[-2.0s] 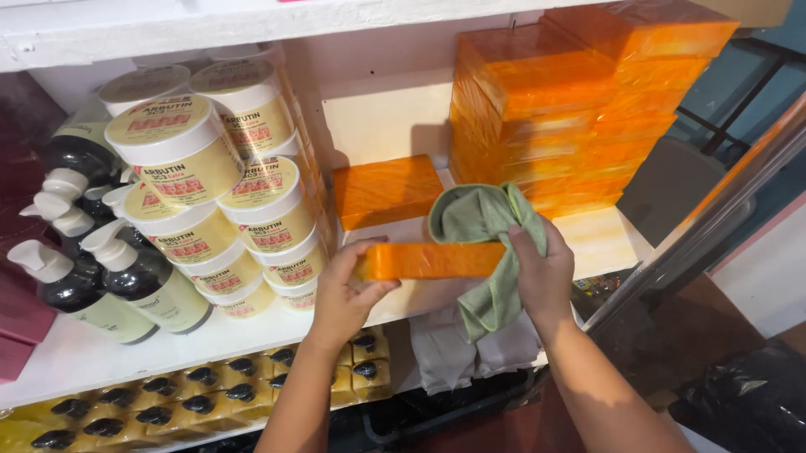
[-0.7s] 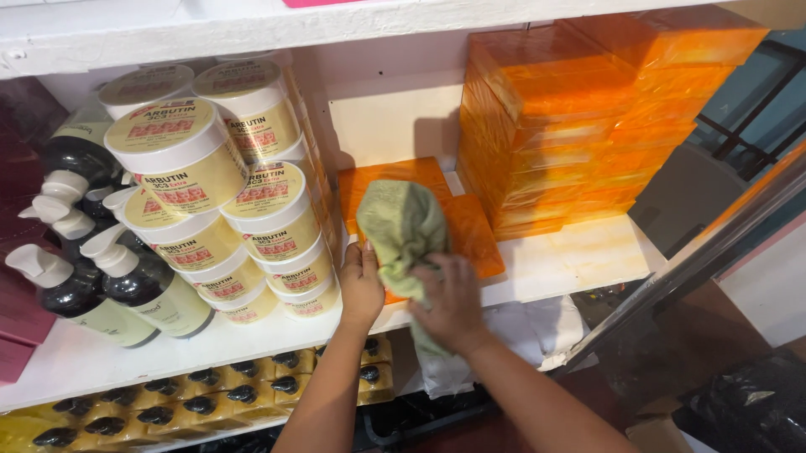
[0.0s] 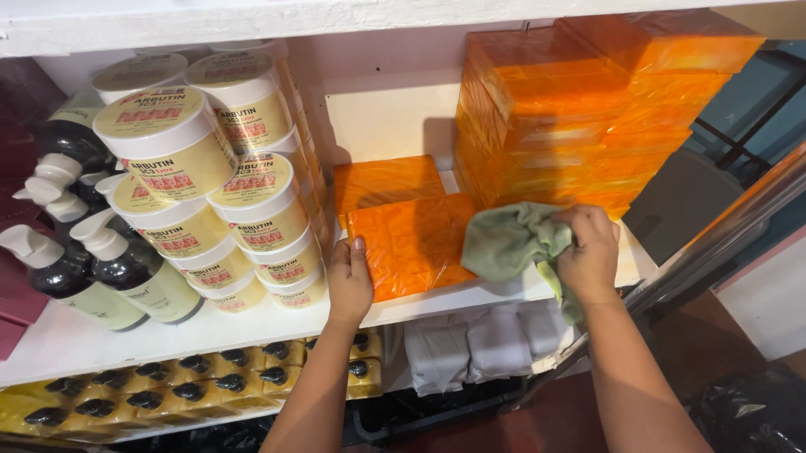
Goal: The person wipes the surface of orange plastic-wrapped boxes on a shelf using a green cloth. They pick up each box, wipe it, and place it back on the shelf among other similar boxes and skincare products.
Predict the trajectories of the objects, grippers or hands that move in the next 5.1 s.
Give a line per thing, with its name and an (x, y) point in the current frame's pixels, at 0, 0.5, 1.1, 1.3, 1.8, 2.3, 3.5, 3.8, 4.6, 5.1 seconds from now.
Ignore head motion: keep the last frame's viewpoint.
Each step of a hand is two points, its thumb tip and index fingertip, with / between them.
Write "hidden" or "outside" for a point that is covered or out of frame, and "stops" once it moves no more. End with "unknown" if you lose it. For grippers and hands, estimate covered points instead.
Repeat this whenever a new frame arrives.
green cloth: (519, 244) (518, 259) (551, 260) stops
orange plastic-wrapped box: (413, 245) (415, 245) (414, 245) (417, 240) (403, 207) (393, 195) (389, 186) (387, 183) (389, 181) (384, 174)
left hand: (357, 241)/(363, 250) (356, 241)/(364, 247) (355, 242)/(362, 247) (376, 244)/(367, 227) (369, 228)/(338, 195) (351, 201)/(330, 187) (374, 245)/(362, 229) (376, 248)/(363, 226) (377, 240)/(355, 214) (381, 245)/(354, 208)
right hand: (570, 239)/(559, 217) (549, 246)/(538, 221) (467, 294)/(479, 247) (465, 282)/(474, 248) (456, 248)/(470, 213) (440, 227)/(459, 188) (429, 219)/(456, 185) (428, 217)/(454, 181) (404, 248)/(419, 205) (394, 244)/(414, 200)

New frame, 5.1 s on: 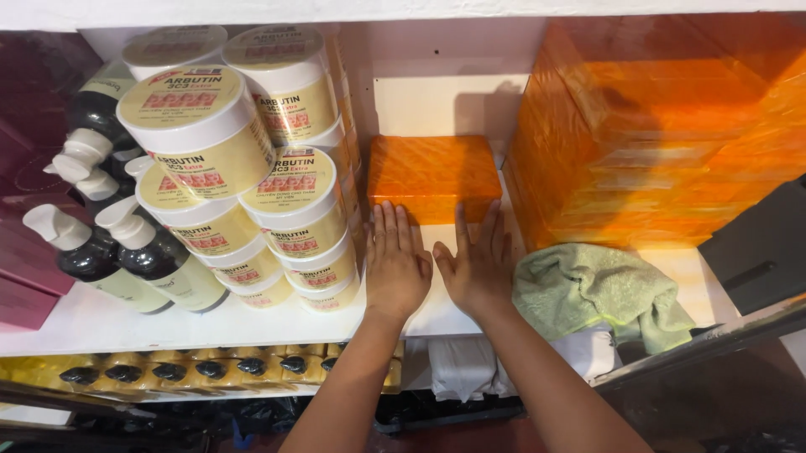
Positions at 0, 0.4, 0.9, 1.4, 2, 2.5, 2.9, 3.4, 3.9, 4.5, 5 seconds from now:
orange plastic-wrapped box: (642, 78) (642, 78) (642, 78) (642, 78) (642, 78) (642, 78) (642, 78) (663, 77) (636, 107) (593, 158) (486, 249)
left hand: (421, 250)/(397, 207) (419, 249)/(390, 204) (433, 255)/(396, 206) (451, 252)/(416, 199) (707, 201)/(672, 114) (740, 176)/(711, 88) (727, 188)/(701, 105) (721, 165)/(663, 93) (690, 182)/(624, 155) (591, 218)/(586, 184) (451, 284)/(452, 251)
right hand: (434, 252)/(463, 205) (436, 246)/(463, 201) (436, 250)/(463, 203) (480, 264)/(483, 208) (701, 192)/(764, 120) (716, 167)/(804, 99) (710, 173)/outside (770, 156)/outside outside/(786, 124) (681, 277)/(735, 185) (599, 258)/(596, 216)

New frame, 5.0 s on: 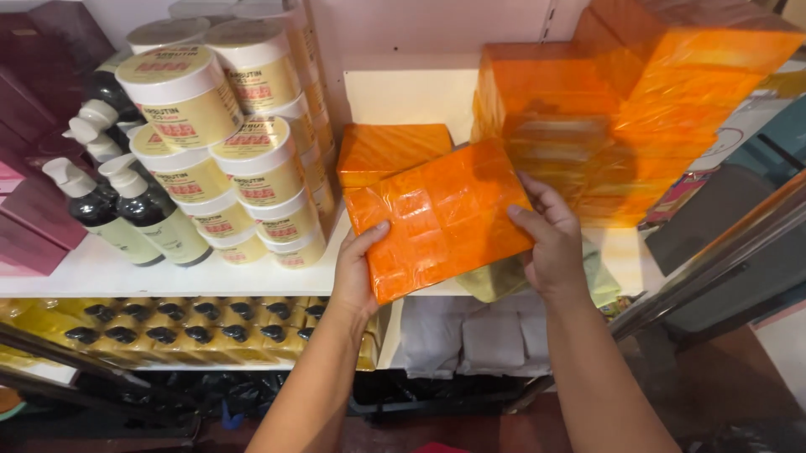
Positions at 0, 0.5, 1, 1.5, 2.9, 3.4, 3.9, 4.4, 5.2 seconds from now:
green cloth: (506, 277) (506, 277) (506, 277) (506, 277) (406, 258) (376, 245) (376, 229) (409, 220) (444, 241)
orange plastic-wrapped box: (440, 219) (427, 251) (430, 254) (421, 254) (410, 264) (439, 256) (434, 262) (423, 267) (417, 262)
left hand: (383, 226)/(392, 205) (384, 240)/(368, 214) (389, 243)/(370, 215) (380, 242)/(359, 213) (385, 240)/(365, 217) (382, 244)/(362, 218) (387, 262)/(362, 213) (386, 258)/(395, 239) (378, 252)/(384, 234)
right hand: (515, 209)/(516, 175) (473, 248)/(475, 232) (473, 255)/(483, 236) (463, 255)/(484, 234) (421, 278)/(421, 231) (381, 283)/(383, 235) (381, 238)/(391, 198) (420, 226)/(437, 193) (456, 253)/(471, 211)

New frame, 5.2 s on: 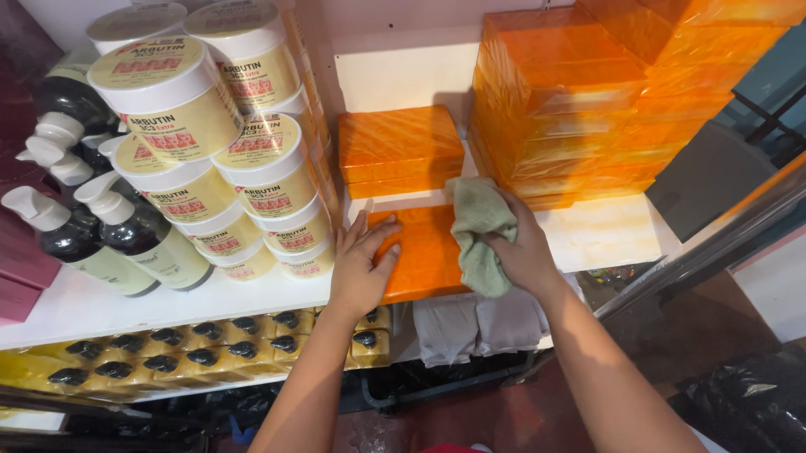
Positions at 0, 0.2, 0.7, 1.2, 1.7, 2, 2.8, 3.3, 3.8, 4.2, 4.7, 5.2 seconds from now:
green cloth: (480, 230) (484, 236) (477, 232) (382, 237) (462, 225) (480, 239) (527, 221) (475, 183) (420, 214) (431, 207) (459, 205) (454, 223)
orange plastic-wrapped box: (431, 252) (427, 249) (422, 243) (440, 239) (426, 238) (430, 239) (439, 219) (432, 244) (421, 246) (432, 244) (424, 240) (424, 241)
left hand: (396, 249)/(398, 228) (392, 246)/(394, 224) (376, 228)/(379, 211) (326, 227)/(354, 205) (408, 264)/(394, 217) (403, 302)/(406, 216) (404, 238)/(376, 197) (365, 201)/(368, 210) (369, 211)/(378, 218) (348, 207)/(380, 207) (375, 218)/(381, 216) (371, 215)/(381, 217)
right hand: (481, 239)/(491, 192) (488, 241)/(508, 199) (482, 245)/(512, 203) (357, 274)/(368, 211) (449, 240)/(480, 193) (464, 287)/(498, 218) (501, 243)/(543, 187) (469, 200)/(494, 151) (436, 249)/(445, 198) (403, 244)/(415, 182) (451, 242)/(461, 204) (441, 263)/(454, 225)

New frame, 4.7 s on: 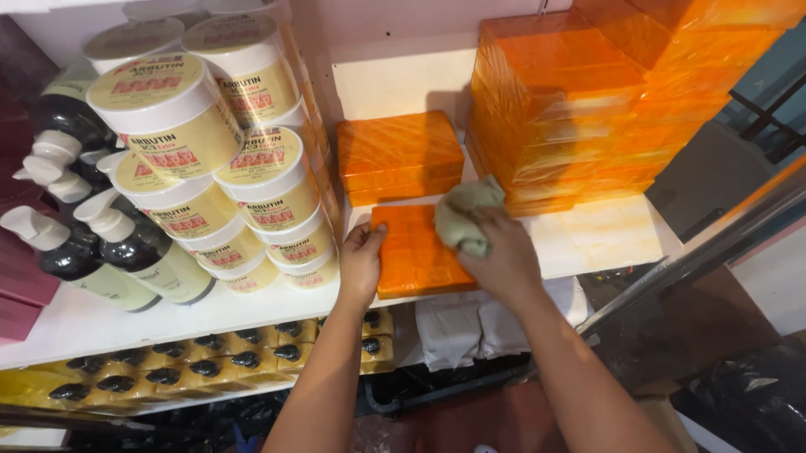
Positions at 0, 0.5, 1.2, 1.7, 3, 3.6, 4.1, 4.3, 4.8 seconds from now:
green cloth: (466, 214) (462, 232) (472, 217) (452, 243) (587, 230) stops
orange plastic-wrapped box: (431, 249) (431, 251) (429, 247) (435, 248) (452, 243) (444, 205) (414, 165) (409, 156) (396, 140)
left hand: (381, 228)/(386, 225) (377, 225)/(386, 226) (381, 228)/(387, 225) (388, 230)/(386, 225) (397, 232)/(392, 207) (409, 234)/(359, 183) (372, 173)/(352, 158) (368, 165)/(364, 158) (396, 213)/(377, 165)
right hand: (459, 252)/(468, 212) (449, 273)/(461, 234) (459, 253)/(474, 215) (444, 302)/(439, 248) (488, 289)/(516, 231) (481, 255)/(523, 194) (452, 205)/(478, 154) (447, 189)/(468, 149) (432, 174)/(465, 132)

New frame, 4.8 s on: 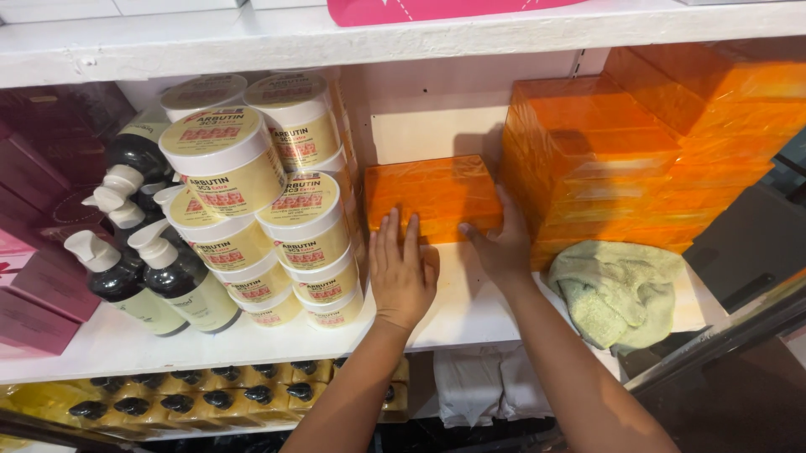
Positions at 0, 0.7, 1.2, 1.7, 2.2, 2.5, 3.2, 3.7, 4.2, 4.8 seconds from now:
left hand: (425, 261)/(410, 215) (424, 269)/(399, 224) (419, 269)/(393, 224) (419, 268)/(393, 220) (416, 267)/(390, 216) (418, 265)/(389, 217) (420, 265)/(395, 217) (524, 244)/(485, 183) (632, 202)/(593, 137) (649, 195)/(576, 139)
right hand: (462, 226)/(496, 187) (457, 261)/(479, 216) (455, 266)/(475, 215) (451, 264)/(473, 214) (450, 266)/(467, 212) (449, 265)/(466, 213) (450, 266)/(464, 214) (551, 247)/(562, 196) (647, 210)/(666, 157) (659, 195)/(694, 148)

